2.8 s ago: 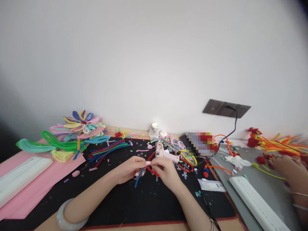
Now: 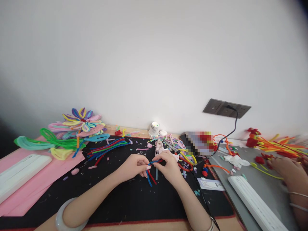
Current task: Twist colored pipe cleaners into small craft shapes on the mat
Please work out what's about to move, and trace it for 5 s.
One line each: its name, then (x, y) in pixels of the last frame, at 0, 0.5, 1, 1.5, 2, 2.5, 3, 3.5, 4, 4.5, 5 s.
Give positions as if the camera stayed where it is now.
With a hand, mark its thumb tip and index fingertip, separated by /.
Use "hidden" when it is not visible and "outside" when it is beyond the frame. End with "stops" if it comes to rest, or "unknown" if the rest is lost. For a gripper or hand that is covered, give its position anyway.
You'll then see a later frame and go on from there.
red and blue pipe cleaner pair: (150, 168) (150, 163) (151, 158) (150, 158) (150, 159) (147, 152) (153, 167) (152, 168) (151, 158) (151, 154) (150, 160)
left hand: (152, 166)/(150, 168) (151, 160)/(146, 163) (150, 157)/(146, 160) (149, 156)/(145, 160) (150, 157)/(145, 161) (147, 153)/(143, 157) (151, 165)/(146, 168) (152, 166)/(146, 170) (150, 158)/(145, 163) (151, 159)/(146, 163) (153, 168)/(150, 174)
right hand: (154, 163)/(153, 160) (159, 156)/(161, 159) (155, 160)/(157, 164) (155, 161)/(157, 166) (158, 157)/(160, 164) (155, 162)/(156, 171) (160, 154)/(161, 160) (159, 156)/(162, 160) (162, 152)/(163, 157) (154, 158)/(155, 161) (153, 161)/(154, 164)

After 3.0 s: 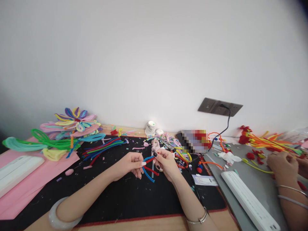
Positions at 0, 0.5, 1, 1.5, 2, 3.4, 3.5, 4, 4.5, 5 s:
red and blue pipe cleaner pair: (148, 165) (148, 166) (147, 156) (147, 153) (146, 158) (148, 157) (147, 156) (148, 156) (148, 156) (147, 162)
left hand: (147, 163)/(142, 166) (148, 164)/(142, 168) (146, 156)/(141, 161) (146, 157)/(142, 161) (149, 166)/(146, 172) (146, 157)/(147, 162) (146, 159)/(148, 155) (146, 158)/(148, 157) (145, 155)/(142, 163) (149, 165)/(147, 172)
right hand: (155, 152)/(156, 158) (155, 154)/(158, 158) (158, 150)/(159, 155) (150, 156)/(151, 159) (149, 159)/(150, 162) (152, 154)/(154, 157) (152, 155)/(153, 157) (154, 153)/(156, 155) (154, 153)/(156, 156) (148, 159)/(150, 162)

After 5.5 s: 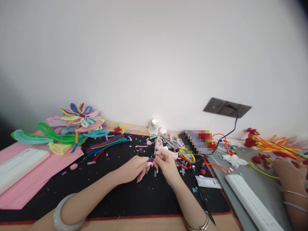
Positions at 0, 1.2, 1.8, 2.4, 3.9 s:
right hand: (154, 156)/(155, 158) (152, 158)/(154, 167) (152, 158)/(155, 170) stops

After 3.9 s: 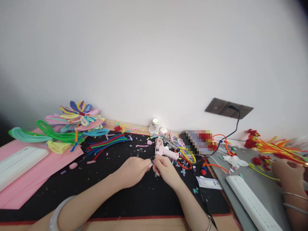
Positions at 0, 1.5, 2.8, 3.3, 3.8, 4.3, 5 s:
red and blue pipe cleaner pair: (152, 162) (143, 160) (143, 150) (142, 149) (142, 150) stops
scissors with orange and yellow handles: (184, 157) (183, 155) (183, 147) (175, 153) (167, 159) (160, 165) (159, 166)
left hand: (148, 165)/(146, 172) (149, 151)/(153, 154) (146, 148)/(147, 150) (144, 145)/(142, 151) (145, 147)/(143, 153) stops
right hand: (154, 158)/(155, 171) (186, 157)/(183, 151) (180, 151)/(185, 155) unknown

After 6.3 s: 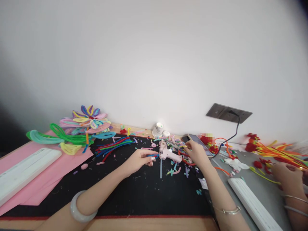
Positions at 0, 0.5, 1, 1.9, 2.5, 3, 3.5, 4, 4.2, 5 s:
red and blue pipe cleaner pair: (153, 155) (153, 157) (155, 158) (157, 160) (155, 162) (157, 161) stops
left hand: (155, 158)/(159, 154) (157, 158)/(156, 156) (154, 159)/(159, 158) (157, 160)/(156, 168) (157, 156)/(157, 164) (158, 160)/(157, 164) (158, 158)/(157, 162) (157, 158)/(156, 164) stops
right hand: (184, 148)/(184, 148) (158, 153)/(162, 161) (159, 154)/(160, 163) (159, 155)/(160, 164) (161, 155)/(163, 164) (164, 155)/(166, 163) stops

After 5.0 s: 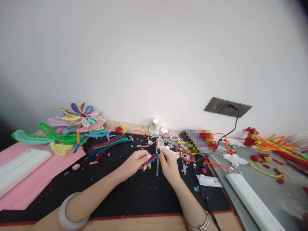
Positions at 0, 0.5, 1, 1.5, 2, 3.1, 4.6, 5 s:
red and blue pipe cleaner pair: (152, 158) (152, 158) (152, 158) (152, 159) (151, 158) (150, 155) (144, 146) (144, 146)
left hand: (153, 155)/(150, 162) (152, 155)/(150, 161) (153, 155)/(151, 160) (153, 156)/(151, 160) (150, 156)/(150, 162) (147, 153)/(149, 157) (121, 136)/(119, 134) (119, 134)/(120, 134)
right hand: (160, 152)/(162, 160) (160, 152)/(161, 161) (160, 152)/(161, 160) (159, 153)/(161, 161) (159, 153)/(160, 161) (157, 154)/(156, 161) (161, 151)/(158, 156) (161, 151)/(158, 157)

